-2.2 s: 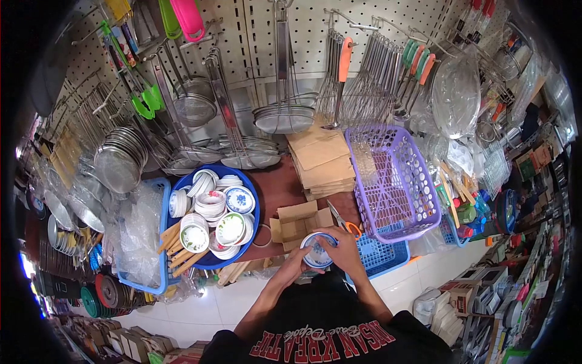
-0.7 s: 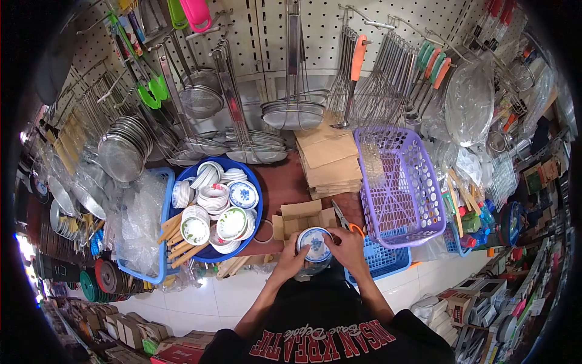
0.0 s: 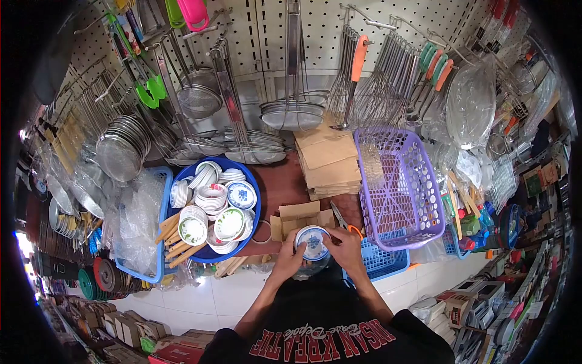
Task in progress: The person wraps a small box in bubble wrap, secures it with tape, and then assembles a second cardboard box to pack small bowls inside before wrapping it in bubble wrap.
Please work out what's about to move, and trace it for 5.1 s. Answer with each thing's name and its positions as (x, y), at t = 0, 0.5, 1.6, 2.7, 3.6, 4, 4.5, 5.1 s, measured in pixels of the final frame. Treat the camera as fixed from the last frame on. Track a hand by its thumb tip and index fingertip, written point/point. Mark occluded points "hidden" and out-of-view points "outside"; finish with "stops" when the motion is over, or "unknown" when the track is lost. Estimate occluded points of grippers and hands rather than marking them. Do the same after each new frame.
stack of small blue-patterned white bowls: (313, 243) (311, 234) (301, 228) (305, 222) stops
left hand: (306, 242)/(305, 231) (300, 234)/(298, 223) (289, 230)/(289, 222) (282, 237)/(277, 228) (290, 246)/(288, 227) (291, 235)/(283, 212) (292, 237)/(286, 222) (270, 242)/(267, 234)
right hand: (324, 236)/(326, 227) (322, 232)/(324, 224) (312, 230)/(314, 221) (332, 231)/(335, 222) (328, 233)/(323, 227) (324, 234)/(324, 226) (325, 234)/(323, 221) (325, 233)/(323, 220)

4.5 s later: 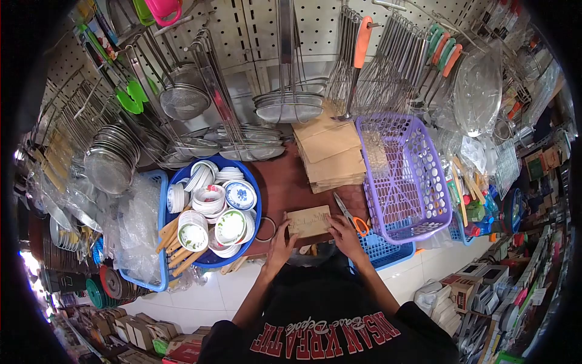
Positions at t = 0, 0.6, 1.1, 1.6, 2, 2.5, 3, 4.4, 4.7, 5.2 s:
roll of clear tape: (265, 229) (266, 230) (291, 237) (321, 243) (317, 248) (311, 256) (312, 264) (316, 267) (318, 267) (309, 269)
left hand: (296, 235)/(289, 220) (273, 240)/(270, 232) (299, 256)/(292, 248) (329, 268)/(325, 261) (328, 270)/(326, 266) (325, 275)/(321, 269) (328, 278)/(323, 271) (332, 280)/(326, 272) (332, 281)/(327, 274) (310, 282)/(311, 272)
right hand: (330, 229)/(327, 216) (330, 228)/(327, 215) (329, 228)/(328, 213) (330, 264)/(322, 252) (331, 268)/(323, 258) (330, 267)/(330, 255) (334, 264)/(336, 259) (337, 271)/(338, 265) (337, 266)/(339, 261) (334, 260)/(334, 258)

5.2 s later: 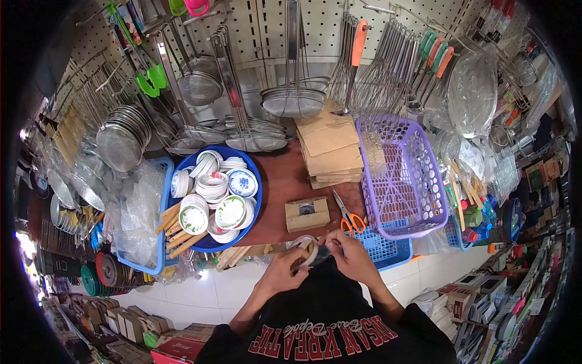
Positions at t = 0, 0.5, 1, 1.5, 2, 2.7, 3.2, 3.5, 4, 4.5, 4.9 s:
roll of clear tape: (304, 251) (303, 247) (302, 242) (300, 240) (300, 245) (290, 230) (290, 229) (287, 230) (286, 231) (273, 229) (264, 227)
orange-handled scissors: (346, 213) (346, 213) (346, 213) (346, 213) (345, 212) (348, 225) (335, 243) (328, 241) (325, 243) (330, 230) (347, 218)
left hand: (305, 266)/(306, 257) (313, 251)/(308, 232) (311, 247)/(306, 227) (305, 244)/(302, 227) (306, 246)/(308, 243) (282, 220)/(287, 221) (281, 217)/(286, 218) (286, 221)/(288, 222) (291, 225)/(293, 226) (285, 230)/(274, 210) (291, 242)/(275, 218)
right hand: (329, 245)/(329, 243) (318, 248)/(320, 243) (316, 245)/(317, 243) (311, 246)/(313, 240) (350, 224)/(353, 214) (347, 243)/(350, 225) (342, 262)/(343, 233) (339, 256)/(334, 233) (332, 254)/(327, 232) (339, 242)/(338, 222) (349, 233)/(353, 218)

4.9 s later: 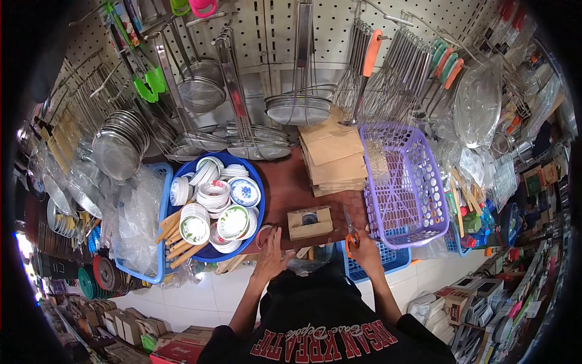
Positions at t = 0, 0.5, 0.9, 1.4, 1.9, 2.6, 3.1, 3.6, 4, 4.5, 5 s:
left hand: (294, 252)/(278, 228) (293, 251)/(278, 226) (304, 256)/(284, 226) (318, 256)/(295, 221) (303, 239)/(294, 216) (294, 231)/(293, 222) (297, 235)/(296, 224) (296, 236)/(300, 227) (297, 236)/(300, 229) stops
right hand: (352, 243)/(356, 228) (350, 233)/(353, 220) (337, 233)/(337, 227) (320, 253)/(319, 247) (330, 241)/(331, 237) (314, 225)/(315, 222) (302, 222)/(305, 218) (304, 223)/(306, 221) (304, 219)/(309, 212) (306, 218)/(309, 211) (308, 216)/(310, 204)

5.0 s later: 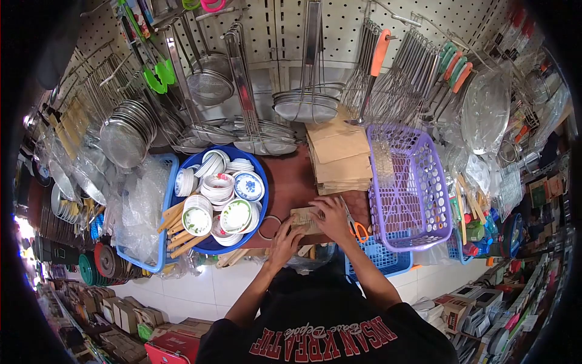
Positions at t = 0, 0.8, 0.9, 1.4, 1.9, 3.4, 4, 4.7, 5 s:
small brown cardboard box: (310, 221) (309, 224) (310, 224) (310, 225) (310, 227) (303, 246) (297, 228) (274, 241) (264, 257)
left hand: (301, 236)/(302, 226) (295, 236)/(303, 226) (294, 236)/(303, 226) (297, 234)/(302, 227) (293, 231)/(284, 215) (289, 245)/(279, 234) (267, 230)/(268, 203) (243, 244)/(244, 220) (234, 264)/(232, 237)
right hand: (310, 213)/(314, 202) (303, 221)/(315, 211) (303, 221)/(316, 212) (304, 222)/(311, 207) (304, 223)/(299, 204) (314, 241)/(320, 226) (315, 229)/(319, 203) (285, 241)/(292, 210) (274, 253)/(276, 223)

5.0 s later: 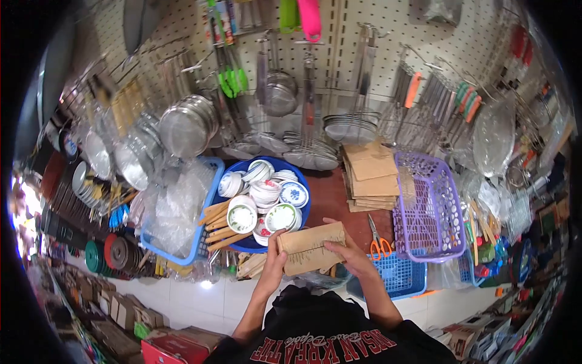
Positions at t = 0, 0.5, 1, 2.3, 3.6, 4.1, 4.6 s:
small brown cardboard box: (313, 248) (282, 262) (234, 251) (197, 247) (284, 239) (352, 237) (374, 231)
sheet of clear bubble wrap: hidden hidden hidden (149, 231) (238, 241) (317, 238) (339, 225)
left hand: (286, 252)/(283, 230) (254, 268)/(247, 247) (212, 264)/(203, 244) (145, 243)/(149, 240) (224, 266)/(233, 250) (308, 262)/(312, 246) (326, 242)/(322, 233)
right hand: (324, 243)/(324, 221) (293, 253)/(291, 230) (239, 247)/(242, 222) (201, 244)/(206, 221) (292, 240)/(297, 222) (364, 239)/(363, 228) (386, 234)/(386, 228)

